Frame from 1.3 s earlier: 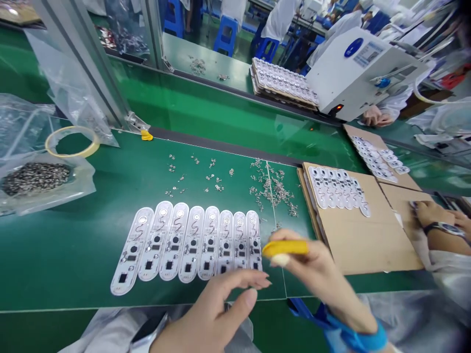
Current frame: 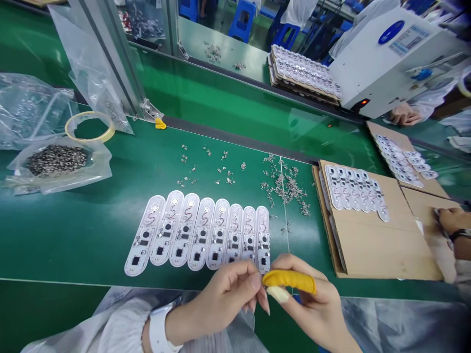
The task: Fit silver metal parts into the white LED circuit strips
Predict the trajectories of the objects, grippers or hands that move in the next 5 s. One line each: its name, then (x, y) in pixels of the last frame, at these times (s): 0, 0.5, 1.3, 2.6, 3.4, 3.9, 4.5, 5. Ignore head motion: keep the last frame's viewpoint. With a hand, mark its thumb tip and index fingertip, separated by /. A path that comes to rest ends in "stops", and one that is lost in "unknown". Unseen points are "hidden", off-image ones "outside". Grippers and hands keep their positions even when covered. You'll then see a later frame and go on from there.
pair of white LED circuit strips: (227, 235) (227, 235) (227, 235) (223, 281) (235, 96) (191, 79) stops
pair of white LED circuit strips: (256, 238) (256, 238) (256, 238) (261, 286) (258, 105) (196, 62) stops
pair of white LED circuit strips: (156, 231) (156, 231) (156, 231) (156, 231) (156, 231) (159, 222) (157, 233) (143, 267)
pair of white LED circuit strips: (193, 231) (193, 231) (193, 231) (193, 231) (193, 231) (192, 237) (190, 233) (223, 170)
small silver metal part: (263, 283) (264, 231) (265, 234) hidden hidden hidden hidden hidden
left hand: (264, 273)/(262, 300) (264, 285)/(273, 267) (259, 289)/(274, 278) (220, 321)/(234, 314) (242, 115)/(245, 107) (174, 273)/(187, 240) (145, 282)/(162, 256) (115, 314)/(148, 302)
right hand: (271, 281)/(268, 284) (267, 229)/(262, 232) (273, 234)/(269, 225) (271, 322)/(249, 298) (251, 122)/(250, 113) (172, 302)/(179, 260) (169, 291)/(171, 253) unknown

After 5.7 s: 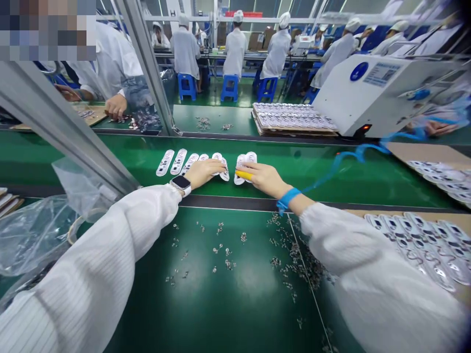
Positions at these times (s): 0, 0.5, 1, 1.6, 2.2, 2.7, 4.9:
pair of white LED circuit strips: (219, 166) (193, 183) stops
pair of white LED circuit strips: (245, 167) (225, 187) stops
three white LED circuit strips: (397, 240) (397, 240) (397, 240) (390, 245) outside outside hidden
three white LED circuit strips: (440, 245) (440, 245) (440, 245) (440, 245) (440, 245) (440, 245) outside
right hand: (246, 176)/(237, 175) (257, 276)/(254, 248) outside (394, 277)/(393, 250) outside outside outside

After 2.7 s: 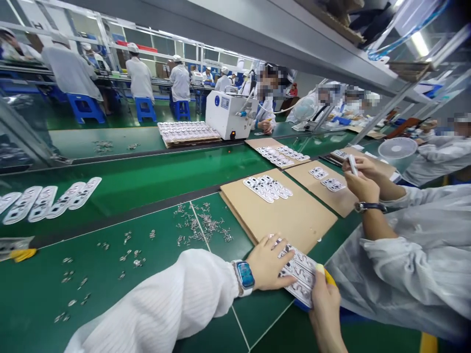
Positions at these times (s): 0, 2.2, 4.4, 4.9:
three white LED circuit strips: (299, 274) hidden outside outside
three white LED circuit strips: (264, 188) (292, 245) hidden outside
white LED circuit strip: (280, 186) (280, 186) (271, 182) outside
left hand: (297, 281)/(293, 250) (292, 260)/(292, 233) unknown
right hand: (313, 261)/(306, 266) (321, 252)/(316, 261) (275, 173)/(276, 174) (146, 333)/(146, 336)

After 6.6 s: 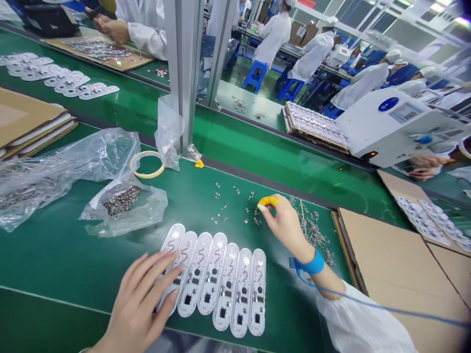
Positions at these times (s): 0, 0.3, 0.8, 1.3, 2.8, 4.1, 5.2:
small silver metal part: (258, 205) (246, 317) (263, 349) (260, 281) (259, 280) (259, 280) hidden
small silver metal part: hidden hidden hidden hidden hidden (250, 217) (252, 289)
left hand: (171, 287)/(185, 269) (242, 309)/(253, 325) (267, 338)/outside (261, 332)/(268, 323) (269, 336)/(269, 324) (266, 338)/(267, 323) (252, 341)/outside
right hand: (259, 205)/(259, 207) (252, 330)/(254, 325) (272, 346)/(271, 350) (268, 281)/(263, 284) (252, 215)/(254, 209) (255, 215)/(253, 218) (254, 295)/(252, 298)

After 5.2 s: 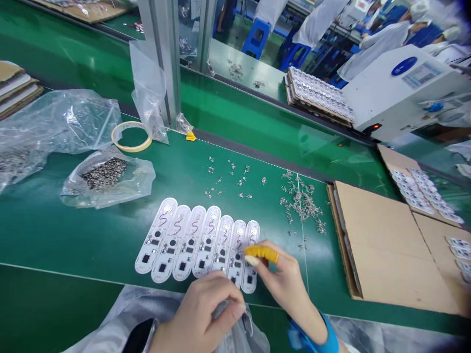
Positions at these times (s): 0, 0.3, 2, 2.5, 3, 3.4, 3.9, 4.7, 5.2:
small silver metal part: hidden hidden (233, 183) (230, 232) (226, 312) (226, 244) (225, 244) hidden hidden
left hand: (242, 297)/(243, 314) (231, 288)/(237, 286) unknown
right hand: (246, 259)/(244, 262) (248, 248)/(240, 252) (236, 185)/(233, 185) (240, 303)/(226, 288) (232, 305)/(232, 309) (233, 243)/(228, 246) (233, 243)/(231, 252) (246, 195)/(242, 190) (221, 193)/(221, 187)

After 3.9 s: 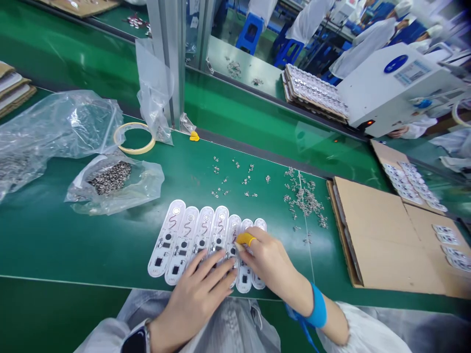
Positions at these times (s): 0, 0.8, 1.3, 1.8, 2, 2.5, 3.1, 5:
three white LED circuit strips: (183, 244) (183, 244) (183, 244) (183, 244) (183, 244) (183, 244) (183, 244) (185, 232)
three white LED circuit strips: (232, 250) (232, 250) (232, 250) (232, 250) (232, 250) (232, 250) (232, 250) (242, 246)
white LED circuit strip: (260, 253) (260, 253) (260, 253) (260, 253) (260, 253) (260, 253) (260, 253) (266, 242)
small silver metal part: hidden hidden (215, 194) (214, 197) (219, 196) (240, 240) (247, 238) hidden
left hand: (228, 280)/(237, 272) (230, 281)/(239, 270) (232, 283)/(238, 270) (233, 285)/(238, 271) (230, 284)/(238, 272) (230, 272)/(238, 259) (229, 295)/(239, 297) (187, 288)/(206, 276)
right hand: (244, 242)/(242, 251) (253, 194)/(249, 189) (228, 193)/(227, 187) (217, 198)/(218, 198) (222, 197)/(222, 200) (245, 245)/(239, 245) (250, 239)/(246, 239) (211, 241)/(211, 251)

